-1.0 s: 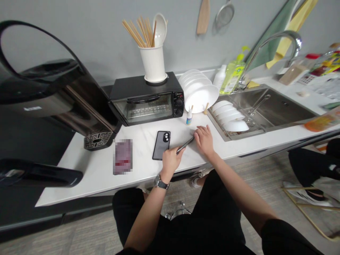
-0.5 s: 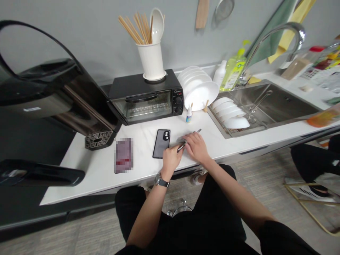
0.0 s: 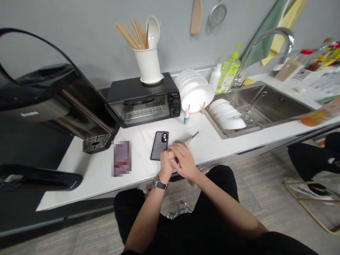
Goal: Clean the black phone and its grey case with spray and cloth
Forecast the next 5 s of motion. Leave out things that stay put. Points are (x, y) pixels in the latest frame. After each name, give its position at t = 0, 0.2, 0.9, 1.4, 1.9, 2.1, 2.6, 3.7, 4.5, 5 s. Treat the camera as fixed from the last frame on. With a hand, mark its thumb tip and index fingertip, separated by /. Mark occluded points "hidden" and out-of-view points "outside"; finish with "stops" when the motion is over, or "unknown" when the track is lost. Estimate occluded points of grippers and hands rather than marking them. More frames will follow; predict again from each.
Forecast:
black phone: (186, 142) (185, 145) (196, 148) (183, 143) (186, 147) (185, 145) (188, 147) hidden (184, 144) (183, 145)
grey cleaning cloth: (178, 142) (183, 139) (184, 139) (191, 149) (185, 143) (186, 142) (189, 144) (188, 138) (189, 142) (182, 151)
left hand: (176, 153)/(178, 156) (179, 151)/(182, 147) (199, 148)/(196, 148) (187, 147)/(184, 144) (187, 150)/(188, 145) (186, 149)/(187, 147) (184, 153)/(189, 152) unknown
right hand: (172, 158)/(169, 147) (187, 144)/(183, 137) (195, 141)/(187, 143) (190, 149)/(187, 144) (193, 145)/(184, 143) (183, 148)/(182, 135) (180, 152)/(181, 142) (179, 153)/(172, 153) (178, 149)/(183, 141) (178, 151)/(173, 145)

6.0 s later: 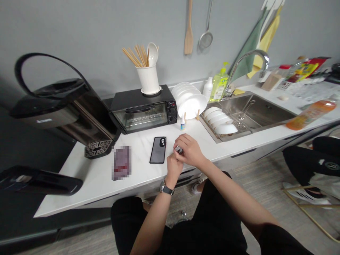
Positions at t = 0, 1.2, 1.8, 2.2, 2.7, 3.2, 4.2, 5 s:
black phone: (178, 149) hidden hidden hidden (180, 151) (184, 156) (182, 155) (184, 152)
grey cleaning cloth: (177, 148) (174, 149) (173, 152) (175, 149) (180, 145) (187, 146) (173, 155) (177, 157)
left hand: (179, 156)/(183, 157) (178, 154)/(181, 156) (178, 156)/(181, 158) (179, 155)/(181, 157) (180, 156)/(181, 155) (183, 161)/(183, 151) (170, 166)/(162, 146) (172, 167)/(162, 146)
right hand: (174, 151)/(174, 150) (172, 151)/(169, 143) (171, 152)/(166, 149) (173, 150)/(171, 148) (174, 149)/(180, 147) (192, 150)/(186, 147) (169, 175)/(165, 163) (177, 173)/(171, 164)

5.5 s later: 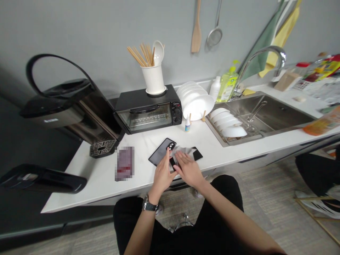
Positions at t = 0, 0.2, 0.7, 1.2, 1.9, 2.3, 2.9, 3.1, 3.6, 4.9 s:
grey cleaning cloth: (184, 152) (181, 161) (184, 152) (197, 155) (191, 162) (182, 156) (193, 147) (178, 160) (194, 147) (194, 153)
right hand: (175, 165)/(175, 154) (175, 180)/(170, 167) (176, 166)/(176, 154) (197, 163)/(192, 154) (193, 170)/(188, 160) (169, 169)/(172, 156) (184, 157)/(185, 148) (167, 177)/(168, 162) (188, 155)/(190, 147) (194, 163)/(191, 155)

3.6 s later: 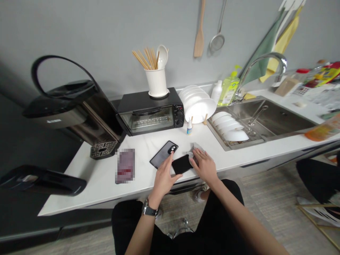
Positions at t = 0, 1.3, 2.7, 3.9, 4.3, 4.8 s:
black phone: (185, 163) (185, 162) (189, 162) (168, 155) (169, 157) (169, 162)
grey cleaning cloth: (195, 151) (195, 157) (204, 150) (203, 152) (207, 151) (207, 151)
left hand: (180, 175)/(173, 152) (180, 174)/(172, 152) (181, 175)/(180, 155) (166, 164)/(164, 153) (166, 170)/(165, 156) (162, 170)/(160, 168)
right hand: (190, 159)/(191, 150) (196, 167)/(193, 159) (205, 157)/(206, 145) (203, 156)/(200, 148) (173, 150)/(174, 145) (181, 150)/(175, 148)

